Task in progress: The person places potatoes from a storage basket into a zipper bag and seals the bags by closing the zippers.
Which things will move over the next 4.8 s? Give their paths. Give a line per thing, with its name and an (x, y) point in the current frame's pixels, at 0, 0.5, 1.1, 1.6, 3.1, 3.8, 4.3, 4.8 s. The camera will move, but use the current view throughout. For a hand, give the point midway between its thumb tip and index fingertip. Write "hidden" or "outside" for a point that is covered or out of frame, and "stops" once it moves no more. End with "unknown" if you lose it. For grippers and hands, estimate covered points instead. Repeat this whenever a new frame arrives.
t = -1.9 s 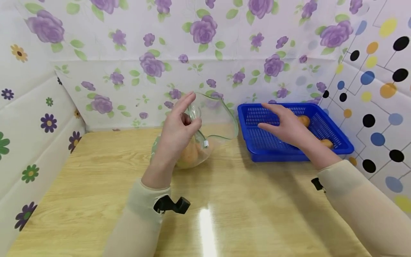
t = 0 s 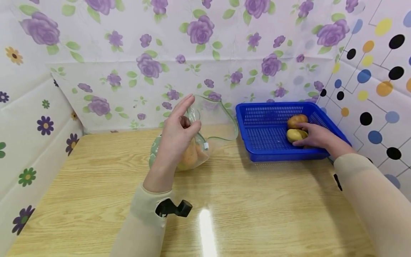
yellow potato: (297, 136) (297, 136) (296, 134) (292, 124) (229, 118) (208, 126) (204, 136) (204, 136)
right hand: (291, 134) (293, 134) (291, 132) (285, 124) (230, 119) (208, 127) (219, 121) (249, 117)

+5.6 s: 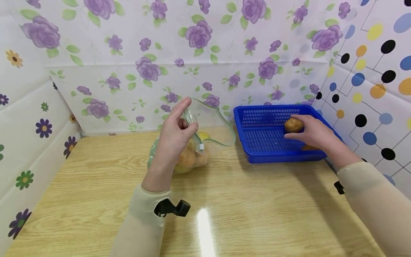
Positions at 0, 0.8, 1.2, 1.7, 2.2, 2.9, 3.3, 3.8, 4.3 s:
elongated brown potato: (311, 148) (308, 147) (306, 147) (298, 139) (277, 121) (235, 121) (210, 130) (215, 135) (213, 137)
right hand: (283, 125) (298, 138) (299, 143) (292, 135) (271, 118) (230, 117) (210, 125) (217, 131) (254, 115)

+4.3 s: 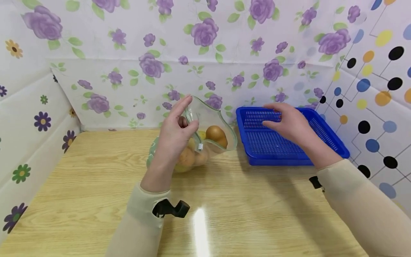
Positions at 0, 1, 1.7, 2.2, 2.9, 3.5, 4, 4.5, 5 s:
clear zipper bag with green seal: (195, 143) (193, 142) (194, 143) (195, 143) (194, 143) (195, 144) (193, 143) (195, 139) (192, 135)
plump brown potato: (297, 128) (294, 128) (295, 128) (288, 119) (251, 113) (222, 121) (199, 131) (206, 138) (201, 136)
left hand: (193, 110) (192, 110) (192, 110) (193, 111) (193, 111) (194, 111) (192, 109) (186, 105) (186, 104)
right hand: (258, 116) (287, 126) (286, 127) (277, 117) (248, 109) (221, 119) (207, 124) (214, 116) (217, 107)

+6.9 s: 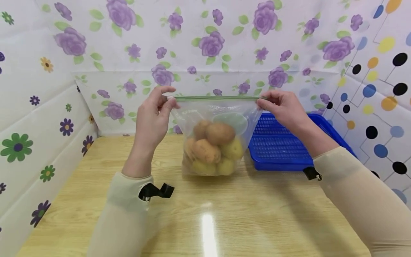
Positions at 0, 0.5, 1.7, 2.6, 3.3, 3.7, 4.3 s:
left hand: (174, 96) (178, 99) (188, 99) (186, 100) (182, 98) (180, 97) (175, 98)
right hand: (253, 103) (252, 103) (197, 95) (188, 98) (201, 101) (214, 103) (232, 105)

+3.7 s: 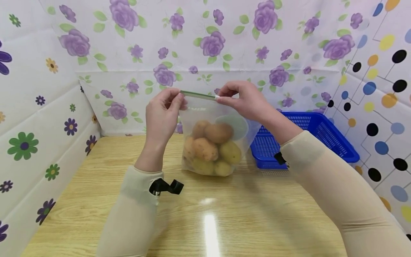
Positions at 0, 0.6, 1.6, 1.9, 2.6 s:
clear zipper bag with green seal: (215, 136) (213, 136) (213, 135) (213, 135) (215, 151)
plump brown potato: (219, 133) (215, 132) (214, 132) (214, 133) (218, 145)
left hand: (182, 96) (177, 97) (173, 97) (172, 98) (169, 104)
right hand: (216, 101) (233, 104) (257, 106) (261, 105) (255, 106)

